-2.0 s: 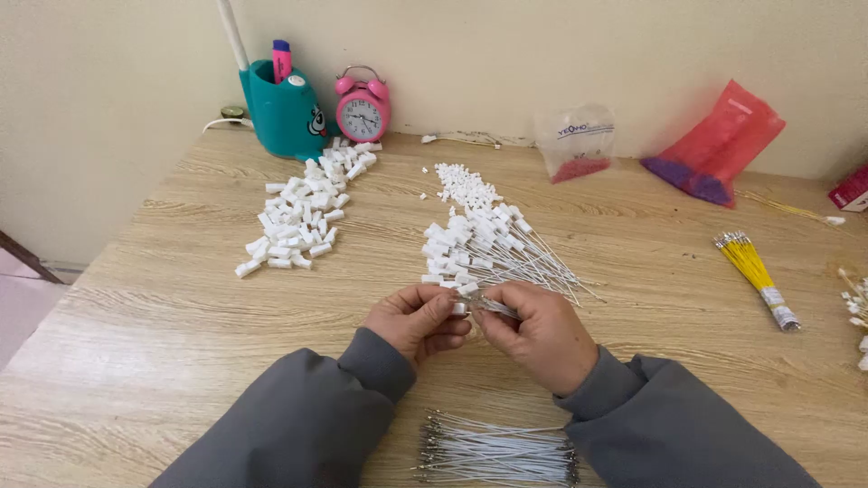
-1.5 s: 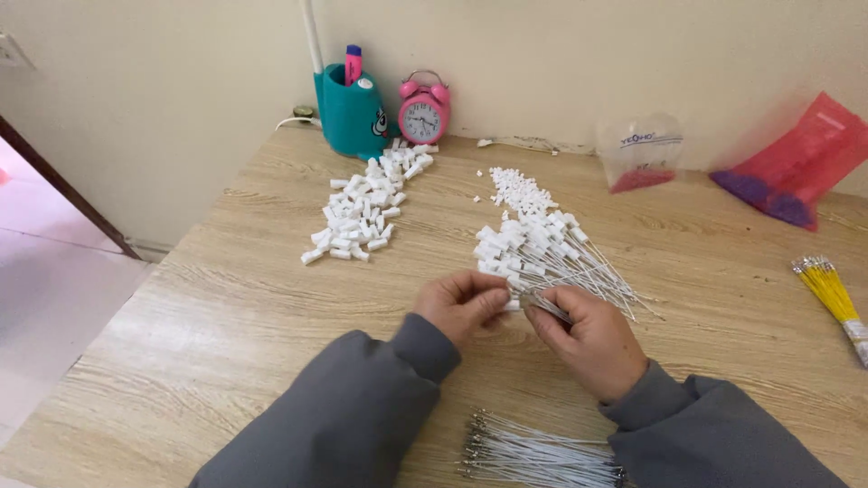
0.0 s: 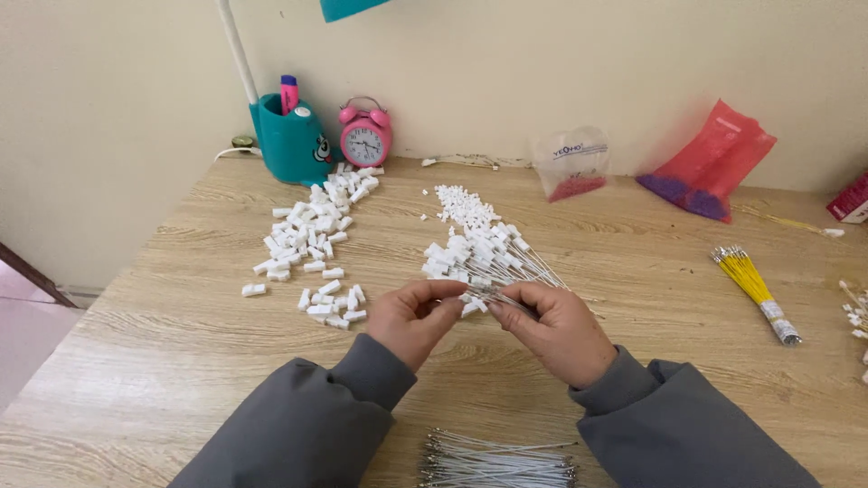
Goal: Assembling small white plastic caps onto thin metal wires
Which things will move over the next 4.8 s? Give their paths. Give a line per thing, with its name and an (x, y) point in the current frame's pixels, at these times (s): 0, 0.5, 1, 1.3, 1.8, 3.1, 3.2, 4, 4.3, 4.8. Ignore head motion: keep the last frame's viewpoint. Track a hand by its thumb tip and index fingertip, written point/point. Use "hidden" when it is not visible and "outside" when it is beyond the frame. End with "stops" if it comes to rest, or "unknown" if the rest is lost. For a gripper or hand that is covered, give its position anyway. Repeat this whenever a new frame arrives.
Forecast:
bunch of thin metal-tipped wires: (505, 300) (522, 292) (527, 280) (583, 257) (530, 291) (505, 314) (503, 317) (501, 304) (520, 281) (501, 294)
left hand: (459, 308)/(462, 287) (463, 310)/(463, 296) (483, 309)/(487, 312) (464, 282)/(463, 292) (444, 308)/(466, 287) (455, 318)/(464, 306) (453, 316)/(462, 307) (422, 287)/(417, 263) (367, 293)/(353, 278) (428, 296)/(434, 284)
right hand: (492, 308)/(490, 310) (507, 293)/(504, 301) (514, 284)/(508, 285) (558, 256)/(554, 260) (513, 297)/(512, 297) (494, 322)/(493, 316) (493, 324)/(492, 316) (490, 306)/(486, 305) (513, 283)/(504, 280) (499, 297)/(500, 321)

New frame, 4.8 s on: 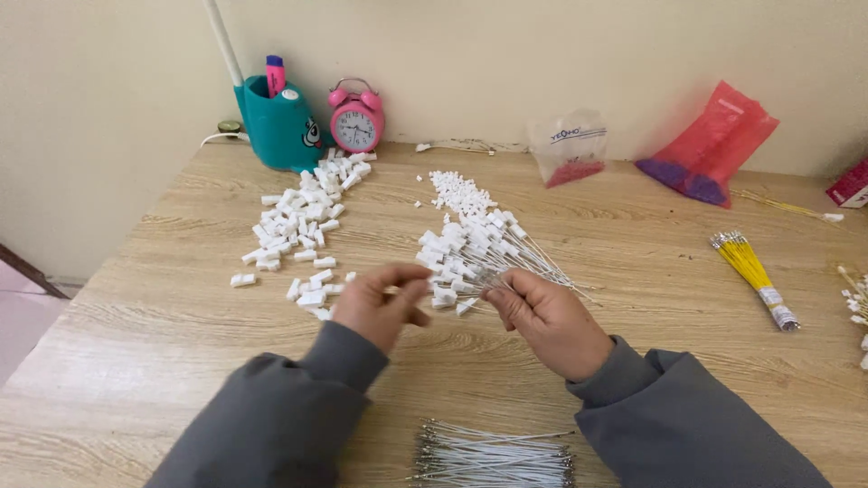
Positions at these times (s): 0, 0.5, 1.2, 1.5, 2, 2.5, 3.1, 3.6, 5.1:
bunch of thin metal-tipped wires: (499, 283) (498, 296) (516, 290) (512, 294) (503, 303) (494, 307) (522, 265) (489, 296) (511, 281)
left hand: (424, 286)/(430, 273) (452, 297)/(457, 297) (450, 308)/(454, 291) (451, 307)/(457, 292) (456, 311)/(460, 300) (458, 311)/(460, 302) (360, 281)/(354, 277) (459, 299)/(460, 293) (459, 300)/(462, 302)
right hand: (497, 287)/(498, 310) (481, 300)/(479, 309) (503, 301)/(501, 301) (499, 306)/(499, 304) (492, 313)/(491, 312) (484, 317)/(481, 313) (513, 271)/(500, 272) (485, 303)/(491, 326) (493, 288)/(489, 295)

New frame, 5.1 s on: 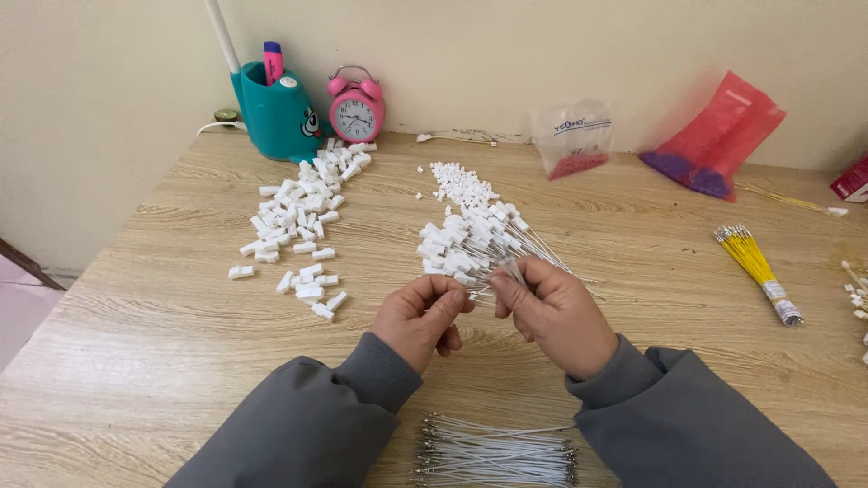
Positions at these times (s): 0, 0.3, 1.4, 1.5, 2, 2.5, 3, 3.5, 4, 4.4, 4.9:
bunch of thin metal-tipped wires: (514, 274) (514, 283) (514, 288) (515, 289) (510, 292) (504, 293) (484, 303) (520, 256) (502, 283) (487, 297) (509, 287)
white plastic cap: hidden hidden hidden (448, 287) (450, 295) (455, 297) (462, 300) hidden hidden hidden hidden
left hand: (461, 293)/(464, 295) (456, 292)/(462, 285) (448, 290)/(444, 281) (443, 284)/(438, 279) (442, 278)/(442, 287) (451, 281)/(445, 293) (461, 291)/(454, 302) (350, 300)/(345, 291) (431, 284)/(444, 268) (453, 297)/(454, 293) (445, 298)/(452, 273)
right hand: (496, 280)/(491, 288) (491, 293)/(489, 290) (500, 297)/(497, 299) (494, 300)/(492, 302) (493, 304)/(492, 300) (487, 303)/(491, 302) (478, 312)/(478, 306) (514, 264)/(502, 262) (491, 292)/(493, 302) (476, 305)/(475, 314) (488, 298)/(484, 292)

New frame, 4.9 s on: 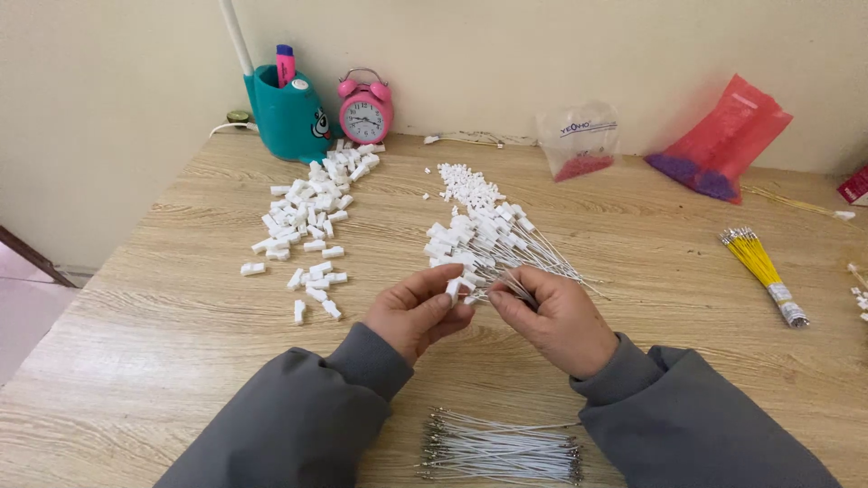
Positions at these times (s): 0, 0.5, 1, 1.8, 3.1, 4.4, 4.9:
bunch of thin metal-tipped wires: (515, 287) (522, 290) (514, 296) (502, 299) (529, 260) (525, 273) (506, 287)
white plastic cap: (453, 289) (455, 297) (458, 302) (467, 300) (481, 347) hidden hidden
left hand: (452, 298)/(459, 273) (462, 309)/(457, 287) (471, 314)/(463, 292) (459, 301)/(455, 285) (357, 314)/(354, 299) (467, 315)/(469, 321) (472, 294)/(477, 288)
right hand: (494, 298)/(490, 292) (501, 303)/(498, 299) (500, 308)/(497, 301) (497, 305)/(494, 298) (528, 263)/(512, 254) (510, 277)/(502, 271) (496, 294)/(493, 298)

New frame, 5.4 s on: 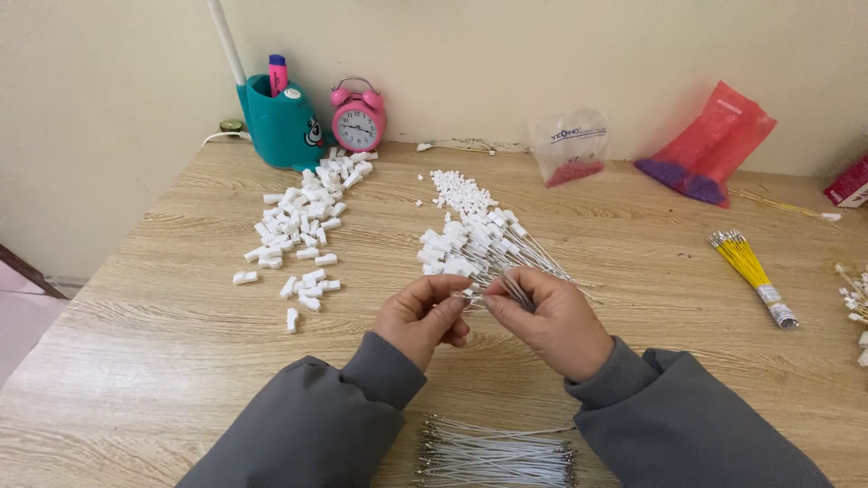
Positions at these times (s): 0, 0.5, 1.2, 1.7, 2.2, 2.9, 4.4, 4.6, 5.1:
bunch of thin metal-tipped wires: (514, 289) (518, 292) (512, 302) (507, 305) (504, 308) (494, 312) (509, 300) (504, 302) (520, 305)
white plastic cap: hidden (450, 299) (455, 306) (457, 311) (458, 311) (459, 317) (466, 337) stops
left hand: (463, 302)/(467, 285) (462, 313)/(459, 288) (471, 318)/(469, 293) (469, 320)/(470, 297) (469, 315)/(471, 297) (468, 325)/(468, 309) (475, 299)/(472, 293) (475, 303)/(474, 300) (471, 306)/(472, 308)
right hand: (489, 299)/(489, 290) (502, 300)/(497, 299) (495, 311)/(497, 309) (493, 317)/(494, 310) (489, 324)/(491, 316) (483, 325)/(482, 315) (500, 303)/(504, 324) (497, 307)/(499, 326) (490, 310)/(492, 306)

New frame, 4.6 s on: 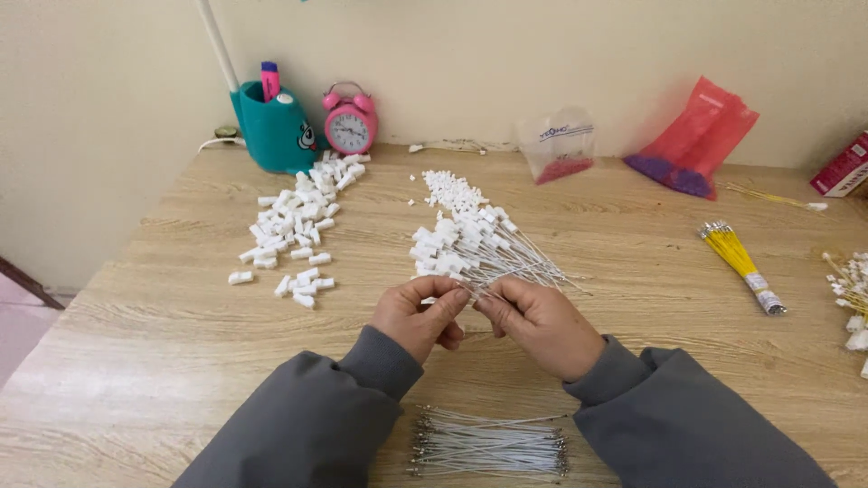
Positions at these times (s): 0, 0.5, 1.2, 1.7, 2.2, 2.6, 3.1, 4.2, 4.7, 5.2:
bunch of thin metal-tipped wires: (491, 294) (506, 297) (512, 290) (505, 295) (508, 292) (501, 299) (494, 291) (484, 304) (493, 305) (503, 296)
left hand: (463, 297)/(463, 295) (459, 300)/(461, 302) (453, 300)/(461, 285) (441, 293)/(447, 279) (446, 296)/(447, 283) (454, 303)/(453, 290) (437, 291)/(426, 257) (440, 307)/(438, 290) (443, 305)/(441, 298) (442, 318)/(434, 293)
right hand: (484, 299)/(487, 318) (477, 301)/(479, 298) (482, 296)/(484, 290) (485, 296)/(484, 299) (489, 295)/(489, 298) (485, 298)/(486, 301) (479, 296)/(480, 297) (470, 309)/(474, 318) (469, 308)/(466, 307) (481, 306)/(479, 299)

